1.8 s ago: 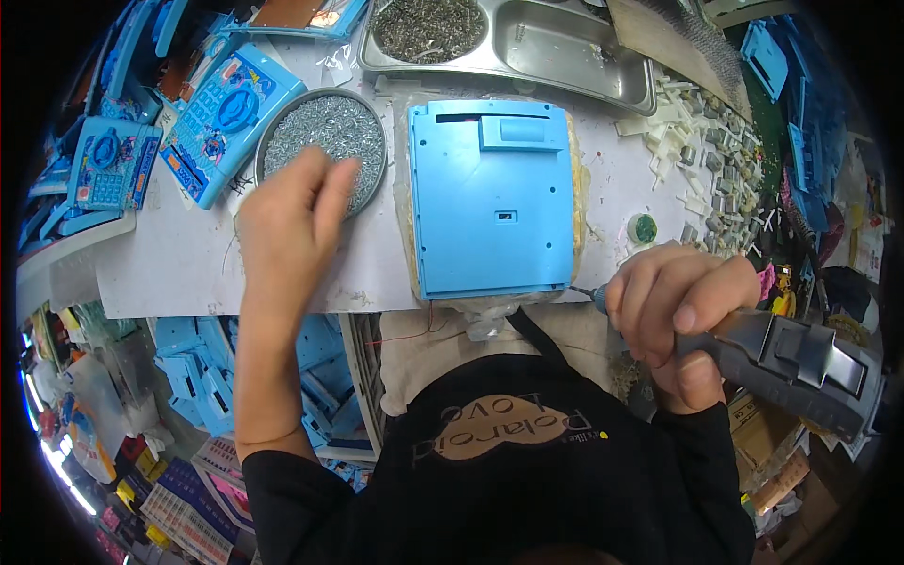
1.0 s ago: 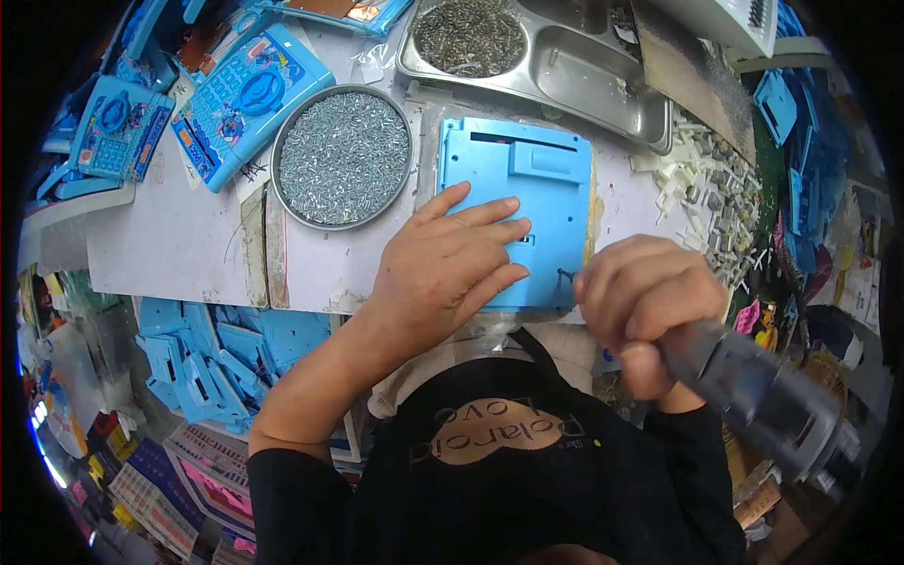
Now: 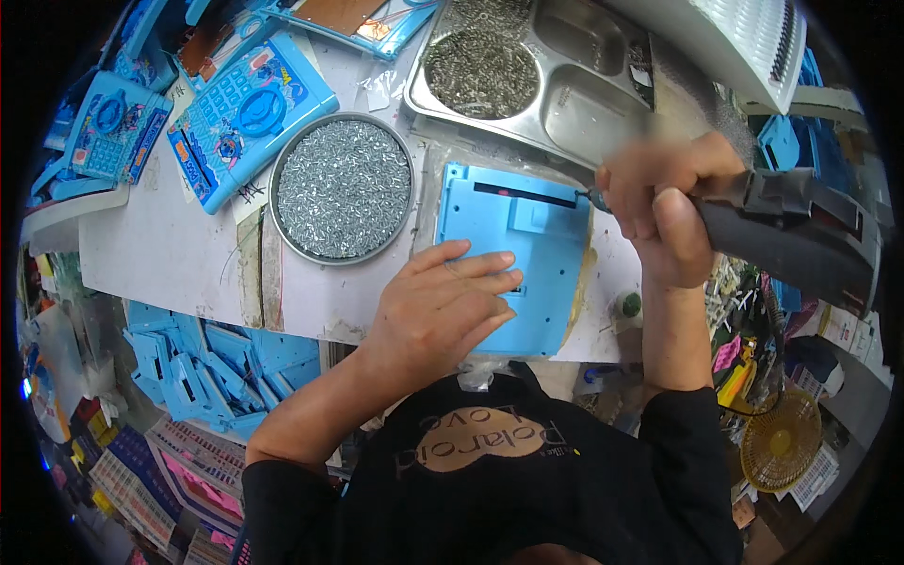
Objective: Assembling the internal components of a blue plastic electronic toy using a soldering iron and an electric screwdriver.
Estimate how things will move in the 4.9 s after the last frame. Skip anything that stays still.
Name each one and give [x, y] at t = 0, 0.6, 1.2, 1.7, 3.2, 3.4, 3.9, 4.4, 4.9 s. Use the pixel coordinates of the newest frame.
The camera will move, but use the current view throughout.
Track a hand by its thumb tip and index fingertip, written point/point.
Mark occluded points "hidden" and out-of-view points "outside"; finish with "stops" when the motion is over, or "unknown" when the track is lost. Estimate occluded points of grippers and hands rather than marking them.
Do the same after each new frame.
grey electric screwdriver: [742, 223] [760, 355] [747, 302] [693, 138] [709, 316] [678, 317] [626, 348] [702, 392] [595, 439]
left hand: [502, 315]/[504, 307] [499, 293]/[508, 286] [473, 323]/[472, 315] [491, 299]/[471, 299] [453, 299]/[450, 286] [347, 208]/[339, 188] [377, 256]/[362, 243] [443, 336]/[434, 330] [465, 350]/[451, 261]
right hand: [663, 200]/[669, 186] [696, 487]/[709, 393] [724, 407]/[689, 337] [515, 113]/[516, 73] [524, 509]/[515, 378] [457, 445]/[473, 337] [396, 378]/[424, 349] outside/[505, 484] [414, 446]/[435, 429]

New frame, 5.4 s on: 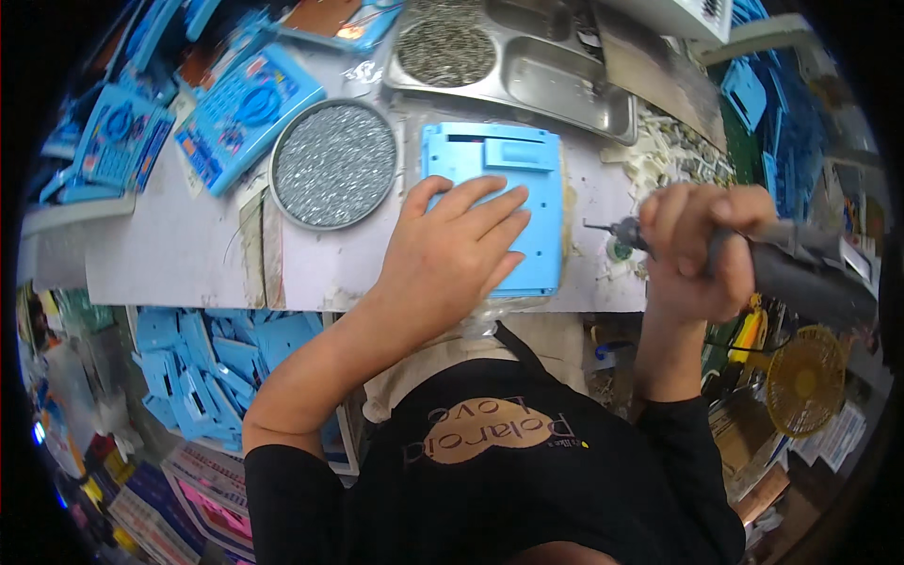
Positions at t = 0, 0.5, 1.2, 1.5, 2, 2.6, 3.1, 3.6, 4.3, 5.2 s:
grey electric screwdriver: [742, 261] [718, 215] [759, 203] [725, 152] outside stops
blue toy panel with closed back cover: [492, 209] [488, 214] [253, 286] [176, 381] hidden hidden hidden hidden hidden hidden
open blue toy panel with circuit board and wires: hidden hidden hidden hidden hidden outside outside [153, 81] [491, 229] [492, 212]
smartphone: hidden hidden hidden hidden hidden [695, 392] [716, 398] stops
left hand: [506, 257]/[526, 216] [502, 256]/[522, 219] [218, 313]/[177, 297] [182, 400]/[190, 416] [146, 289]/[118, 318] [97, 239]/[46, 262] outside [108, 132]/[121, 113] [406, 319]/[419, 305] [443, 310]/[450, 300]
right hand: [735, 257]/[722, 203] [670, 203]/[660, 187] [805, 215]/[797, 192] [762, 138]/[743, 111] [650, 354]/[666, 316] [679, 412]/[710, 392] [697, 403]/[723, 387] [537, 307]/[534, 257] [490, 190]/[500, 218] [530, 334]/[544, 331]

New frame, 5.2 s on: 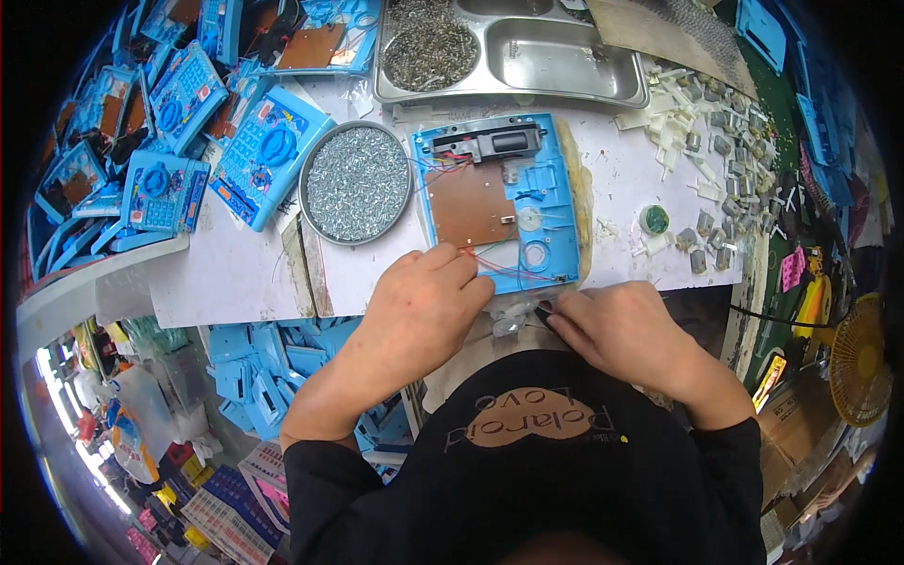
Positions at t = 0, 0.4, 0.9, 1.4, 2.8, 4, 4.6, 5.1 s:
white plastic latch: hidden hidden hidden hidden hidden hidden [683, 182] [586, 277]
left hand: [470, 306]/[473, 296] [532, 302]/[544, 281] [523, 322]/[539, 308] [483, 345]/[476, 334] [463, 313]/[465, 293] [455, 315]/[460, 293] [521, 49]/[517, 48] [509, 284]/[511, 264]
right hand: [562, 322]/[577, 317] [572, 323]/[568, 296] [549, 280]/[535, 246] [482, 309]/[475, 282] unknown

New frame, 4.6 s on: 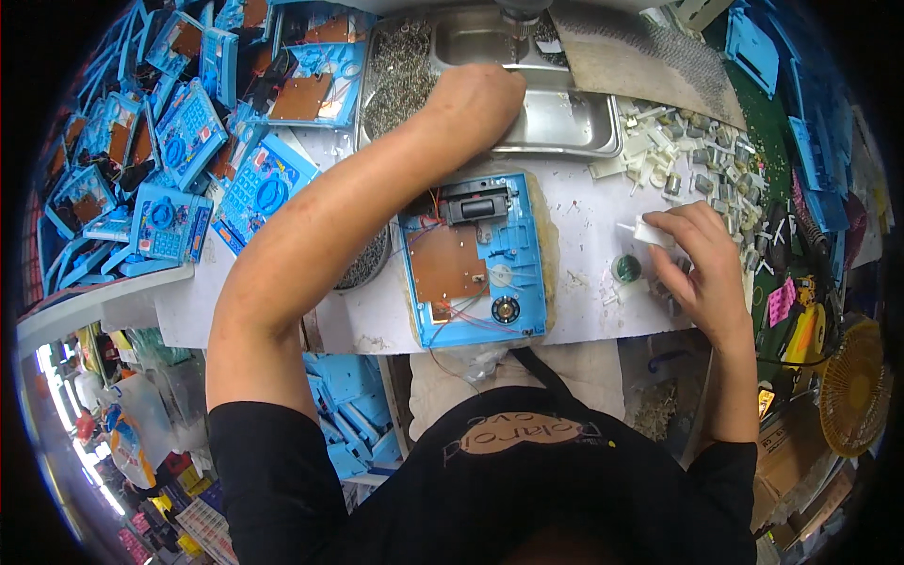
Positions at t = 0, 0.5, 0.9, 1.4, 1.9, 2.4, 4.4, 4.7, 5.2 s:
white plastic latch: [651, 233] [535, 339] [533, 351] [611, 324] [548, 278] [516, 273] stops
metal coil spring: hidden [471, 330] [494, 349] [580, 320] [522, 278] [490, 274] hidden hidden hidden
small grey motor with white plastic piece: hidden hidden hidden hidden hidden hidden [673, 243] [689, 253] [647, 266]
left hand: [500, 97]/[497, 94] [469, 340]/[472, 320] [495, 353]/[501, 328] [523, 295]/[516, 285] [483, 269]/[472, 266] [480, 262]/[467, 260] [559, 35]/[539, 31] [568, 25]/[549, 23] [623, 198]/[628, 182]
right hand: [657, 252]/[660, 223] [554, 352]/[547, 318] [551, 361]/[544, 331] [607, 348]/[613, 305] [570, 296]/[571, 269] [539, 289]/[533, 263] [673, 262]/[672, 227] [678, 274]/[686, 221] [655, 282]/[642, 250]

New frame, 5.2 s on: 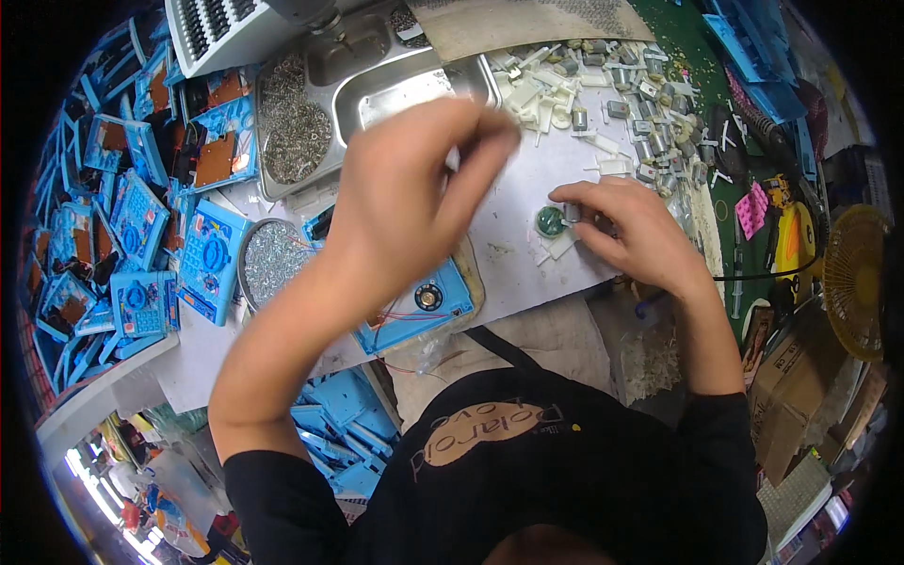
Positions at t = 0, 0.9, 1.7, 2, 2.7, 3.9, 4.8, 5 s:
small grey motor with white plastic piece: [572, 213] [470, 285] [454, 314] [450, 316] [427, 226] hidden hidden hidden
left hand: [492, 154]/[492, 135] [465, 315]/[441, 281] [435, 320]/[424, 318] [438, 325]/[420, 316] [441, 311]/[424, 273] [345, 268]/[335, 264] [378, 250]/[374, 238] [385, 254]/[382, 241]
right hand: [587, 227]/[561, 198] [479, 308]/[448, 265] [466, 326]/[438, 307] [469, 325]/[436, 310] [447, 230]/[427, 206] [350, 232]/[340, 225] [411, 241]/[399, 232] [412, 240]/[401, 232]

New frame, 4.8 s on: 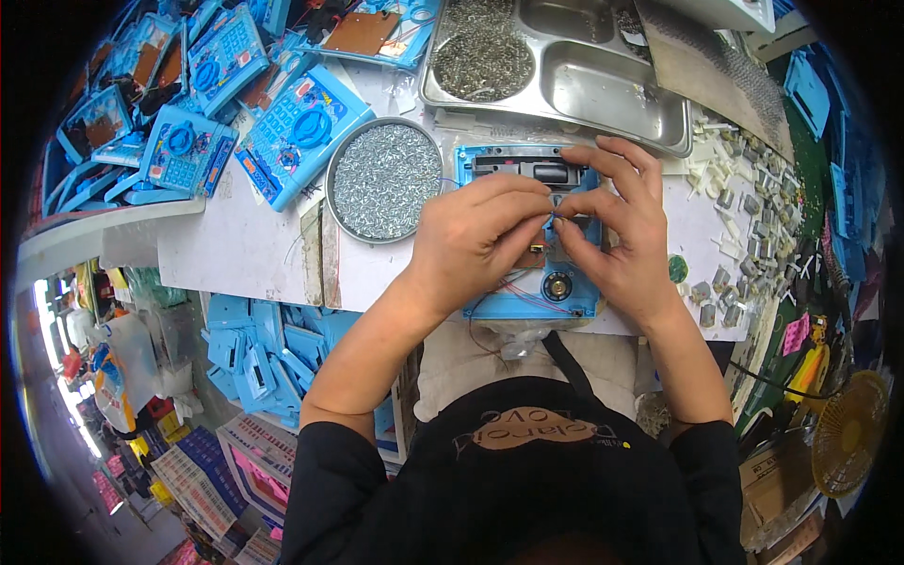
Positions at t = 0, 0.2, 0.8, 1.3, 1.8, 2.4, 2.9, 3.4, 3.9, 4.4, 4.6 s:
black soldering iron: hidden hidden hidden hidden [752, 264] [675, 279] [668, 277] [680, 276] [684, 275] [674, 277] [673, 277]
left hand: [539, 215]/[545, 202] [537, 222]/[545, 208] [544, 220]/[550, 209] [550, 211]/[557, 202] [547, 246]/[565, 234] [561, 213]/[576, 201] stops
right hand: [569, 224]/[570, 210] [570, 223]/[573, 211] [823, 348]/[819, 333] [840, 406]/[845, 388] [768, 299]/[770, 268] [671, 299]/[684, 271] [662, 295]/[676, 269] [674, 296]/[687, 268] [680, 291]/[692, 264] [668, 295]/[679, 267] [666, 295]/[679, 269]

